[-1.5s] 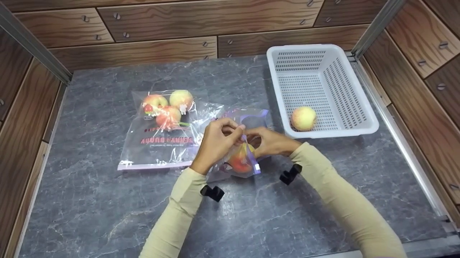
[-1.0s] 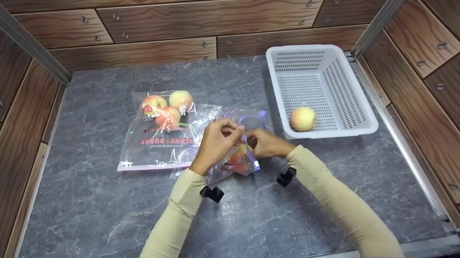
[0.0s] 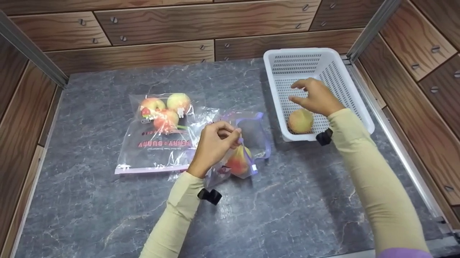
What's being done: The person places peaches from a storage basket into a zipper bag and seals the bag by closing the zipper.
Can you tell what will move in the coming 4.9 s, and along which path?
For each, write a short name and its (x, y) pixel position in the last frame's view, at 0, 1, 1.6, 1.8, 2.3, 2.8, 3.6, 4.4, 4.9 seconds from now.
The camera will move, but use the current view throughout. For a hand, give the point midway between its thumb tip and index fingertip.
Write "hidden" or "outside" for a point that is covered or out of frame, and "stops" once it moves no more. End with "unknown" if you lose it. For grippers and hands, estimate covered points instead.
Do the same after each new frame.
yellow-red peach: (300, 121) (300, 122) (292, 101) (282, 105) (256, 131) (252, 139) (249, 136) (249, 141) (248, 143)
right hand: (295, 99) (298, 123) (294, 102) (287, 103) (263, 130) (258, 139) (254, 139) (254, 143) (262, 138)

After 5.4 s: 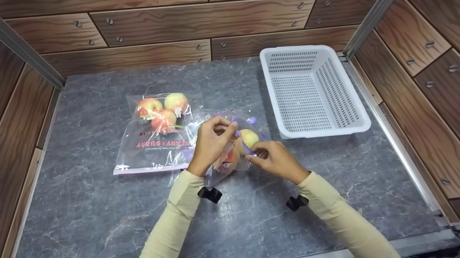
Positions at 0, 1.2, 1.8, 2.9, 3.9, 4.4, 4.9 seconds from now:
clear cartoon-printed bag with purple zipper: (232, 145) (237, 140) (237, 131) (240, 123) (241, 118) (230, 114) (231, 112)
yellow-red peach: (247, 140) (233, 121) (225, 117) (236, 134) (234, 126) (233, 124) (231, 122)
left hand: (242, 130) (223, 116) (201, 94) (199, 103) (232, 86) (297, 98) (291, 97)
right hand: (254, 160) (265, 120) (272, 109) (290, 95) (297, 93) stops

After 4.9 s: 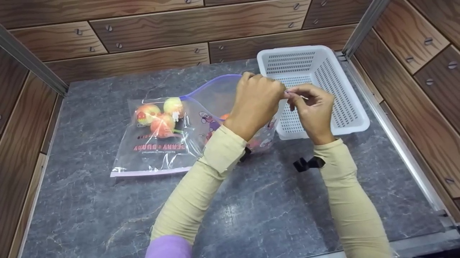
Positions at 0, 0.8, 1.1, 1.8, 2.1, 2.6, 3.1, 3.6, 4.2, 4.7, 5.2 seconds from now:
clear cartoon-printed bag with purple zipper: (227, 115) (238, 123) (238, 122) (237, 123) (236, 123) (235, 123) (235, 123) (235, 116) (228, 83) (230, 93) (231, 120)
yellow-red peach: (227, 124) (231, 130) (233, 133) (232, 131) (232, 131) (231, 131) (231, 131) (229, 124) (223, 92) (224, 97) (225, 123)
left hand: (286, 99) (269, 98) (257, 99) (222, 101) (211, 101) (196, 101) (199, 105) (204, 104) (203, 74) (205, 88) (205, 140)
right hand: (292, 97) (293, 96) (294, 96) (300, 95) (299, 94) (300, 94) (301, 96) (288, 87) (280, 62) (284, 83) (288, 136)

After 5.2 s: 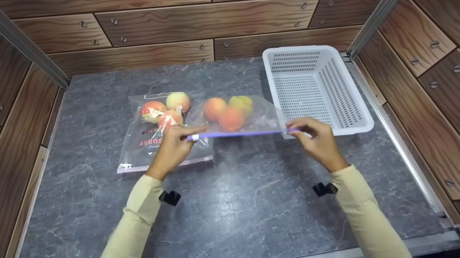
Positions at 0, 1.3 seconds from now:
clear cartoon-printed bag with purple zipper: (237, 117) (236, 140)
yellow-red peach: (231, 120) (225, 133)
left hand: (210, 137) (241, 146)
right hand: (294, 135) (242, 139)

